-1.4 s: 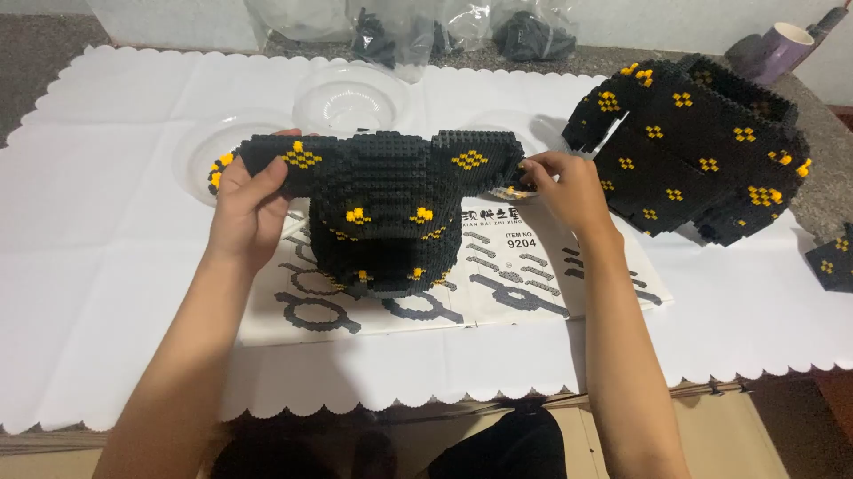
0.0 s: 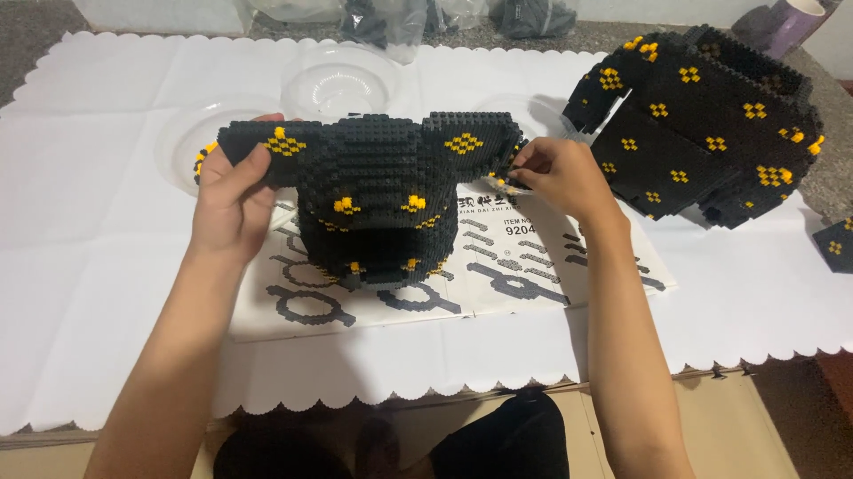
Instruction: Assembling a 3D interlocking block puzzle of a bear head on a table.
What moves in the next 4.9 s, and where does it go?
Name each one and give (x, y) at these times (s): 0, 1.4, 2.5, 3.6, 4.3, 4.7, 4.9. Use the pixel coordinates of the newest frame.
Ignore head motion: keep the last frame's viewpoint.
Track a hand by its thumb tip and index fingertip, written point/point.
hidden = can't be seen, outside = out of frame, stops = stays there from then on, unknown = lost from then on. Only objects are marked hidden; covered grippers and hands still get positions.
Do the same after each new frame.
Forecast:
black and yellow block bear head: (377, 197) (378, 197) (377, 195) (399, 192) stops
tiny black brick: hidden hidden (539, 121) (559, 158) (436, 92) (446, 86) (445, 85)
left hand: (269, 142)/(277, 113) (267, 142)/(277, 113) (230, 130)/(271, 105) (540, 147)/(544, 172) (413, 93)/(426, 97) (430, 91)/(429, 96) (428, 92)/(431, 92)
right hand: (515, 177)/(513, 165) (520, 167)/(517, 158) (539, 128)/(544, 116) (583, 159)/(576, 154) (545, 116)/(545, 134) (536, 121)/(536, 139) (534, 125)/(534, 140)

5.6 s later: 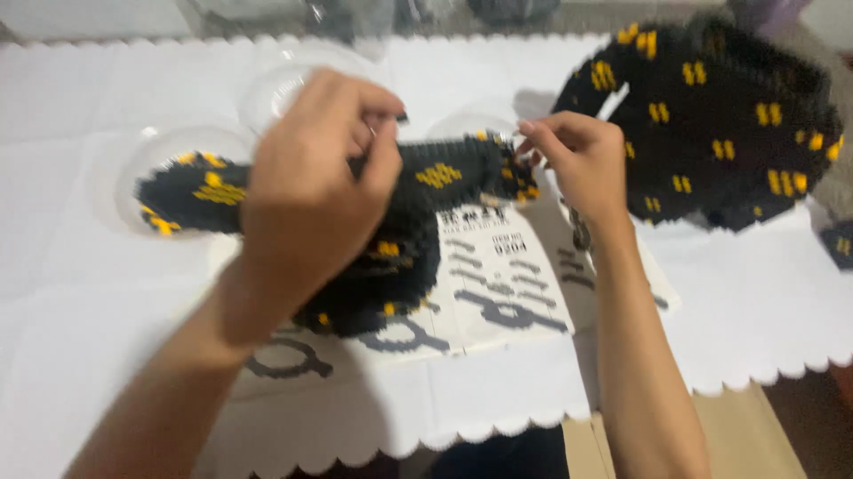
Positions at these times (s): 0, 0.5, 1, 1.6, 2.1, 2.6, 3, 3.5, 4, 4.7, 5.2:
black and yellow block bear head: (373, 233) (373, 233) (373, 233) (373, 233) (373, 233) (373, 233) (373, 233) (373, 233) (373, 233) (373, 233) (343, 245)
tiny black brick: (401, 118) (398, 113) (400, 116) (409, 122) (410, 123) (417, 119) (444, 112) (453, 131) (461, 133) hidden hidden
left hand: (381, 130)/(391, 124) (384, 120)/(388, 126) (383, 128)/(386, 135) (389, 126)/(392, 134) (382, 126)/(392, 130) (393, 122)/(403, 124) (422, 112)/(432, 116) (437, 134)/(436, 141) (430, 131)/(449, 139) (431, 154)/(450, 144) (196, 340)/(168, 306)
right hand: (523, 122)/(521, 150) (506, 45)/(482, 113) outside (488, 96)/(476, 141) (511, 114)/(498, 151) (500, 113)/(494, 148) (506, 108)/(481, 141) (481, 118)/(451, 115) (485, 127)/(458, 124) (479, 186)/(456, 135) (446, 201)/(447, 150)

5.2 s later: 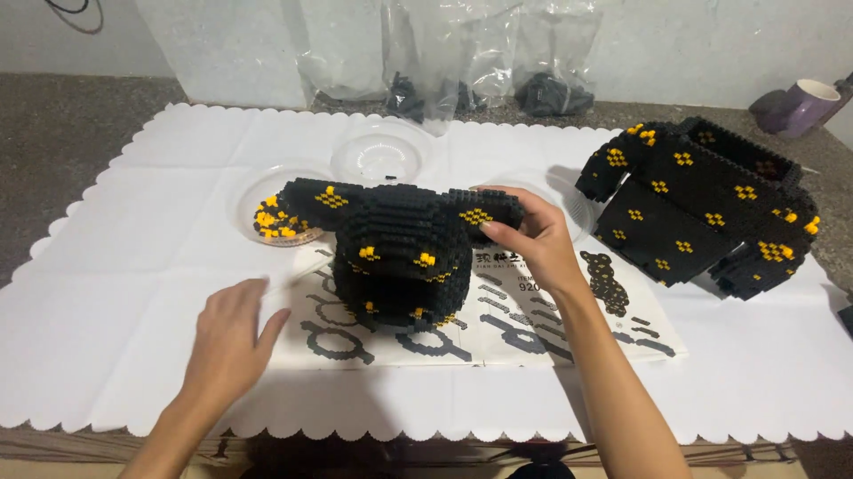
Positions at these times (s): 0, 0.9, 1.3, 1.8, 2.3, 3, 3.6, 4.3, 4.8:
small white plastic mallet: (307, 271) (431, 209) (482, 127) (478, 147) (470, 191) (471, 189) (465, 176) (451, 182) (457, 174)
left hand: (282, 313)/(266, 287) (364, 242)/(389, 241) (424, 180)/(432, 197) (424, 209)/(408, 239) (411, 223)/(429, 220) (427, 210)/(407, 234) (417, 189)/(396, 206) (404, 195)/(394, 210) (402, 190)/(396, 192)
right hand: (480, 226)/(485, 191) (496, 232)/(486, 192) (496, 232)/(484, 193) (499, 231)/(484, 194) (500, 230)/(487, 193) (504, 230)/(493, 186) (594, 173)/(585, 168) (539, 222)/(533, 225) (542, 234)/(532, 226)

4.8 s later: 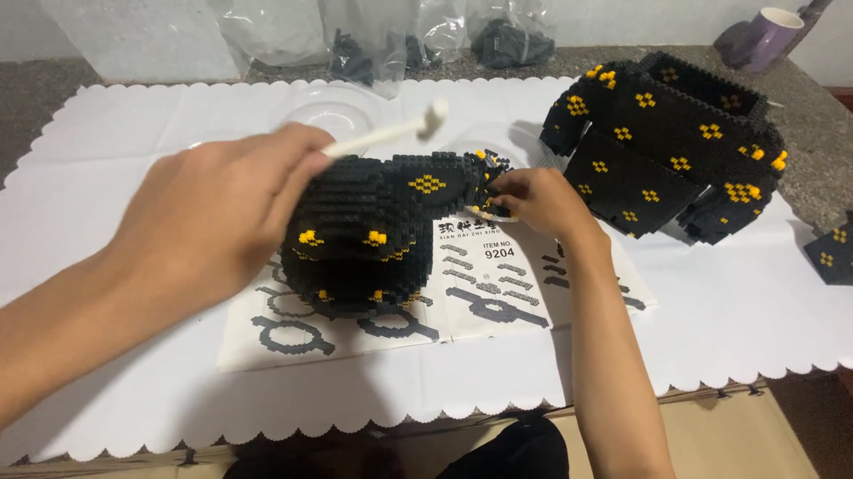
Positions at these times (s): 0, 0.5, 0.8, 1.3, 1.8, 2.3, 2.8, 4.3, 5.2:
black and yellow block bear head: (357, 230) (357, 230) (357, 230) (357, 230) (353, 229) (370, 231) (367, 196) (384, 233) (367, 238)
small white plastic mallet: (376, 137) (158, 133) (260, 230) hidden hidden hidden hidden hidden hidden
left hand: (319, 162)/(316, 165) (114, 172)/(135, 168) (240, 235)/(262, 235) (276, 253)/(286, 253) (283, 289)/(271, 238) (335, 313)/(326, 208) (338, 252)/(306, 176) (333, 286)/(338, 230) (281, 238)/(277, 198)
right hand: (503, 197)/(492, 189) (499, 188)/(488, 181) (494, 198)/(485, 183) (491, 194)/(487, 181) (487, 193)/(490, 194) (470, 227)/(458, 200) (410, 212)/(416, 173) (440, 268)/(434, 220) (513, 166)/(509, 133)

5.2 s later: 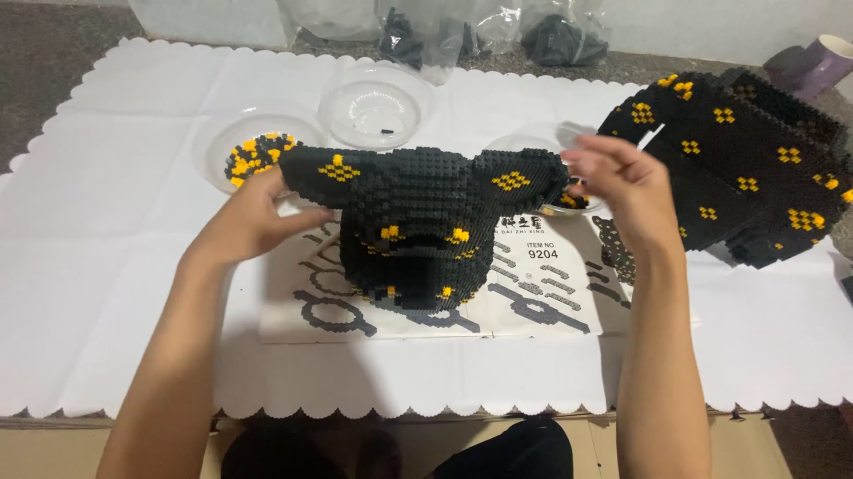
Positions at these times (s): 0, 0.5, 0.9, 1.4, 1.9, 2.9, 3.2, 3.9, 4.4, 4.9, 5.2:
clear plastic bowl of mostly black bricks: (557, 176) (557, 176) (565, 169) (572, 168) (573, 172) (575, 173) (576, 174) (563, 175) (571, 171) stops
left hand: (340, 217)/(336, 174) (291, 198)/(294, 188) (299, 209)/(303, 218) (304, 213)/(305, 220) (307, 210)/(309, 219) (319, 206)/(317, 219) (322, 204)/(315, 221) (322, 204)/(319, 220) (318, 206)/(314, 222) (315, 209)/(314, 223) (323, 203)/(319, 218)
right hand: (579, 168)/(578, 133) (586, 170)/(576, 154) (571, 196)/(562, 164) (570, 200)/(563, 177) (568, 205)/(563, 174) (565, 210)/(564, 177) (564, 202)/(565, 175) (560, 198)/(555, 176) (562, 213)/(557, 195) (559, 205)/(557, 183) (555, 209)/(553, 188)

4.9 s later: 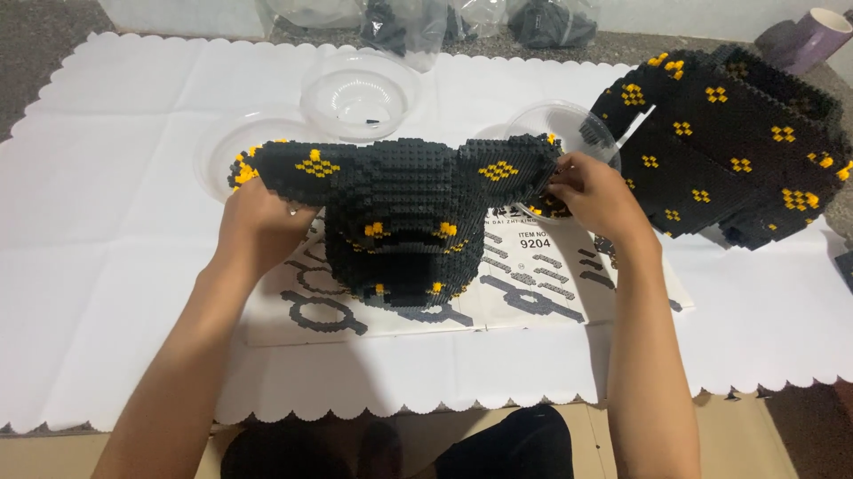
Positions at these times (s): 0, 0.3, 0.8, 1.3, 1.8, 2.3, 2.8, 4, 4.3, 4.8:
tiny black brick: hidden hidden hidden hidden (553, 136) (554, 134) (547, 129) (538, 130) stops
left hand: (300, 206)/(299, 221) (307, 199)/(304, 215) (310, 200)/(305, 218) (310, 199)/(302, 216) (210, 106)/(214, 92) (508, 174)/(497, 146) (504, 158)/(499, 156) (501, 167)/(495, 152) stops
right hand: (551, 192)/(548, 170) (547, 197)/(544, 175) (543, 203)/(542, 187) (550, 185)/(546, 179) (560, 138)/(554, 141) (558, 140)/(557, 137) (558, 137)/(551, 124) (552, 141)/(544, 122) stops

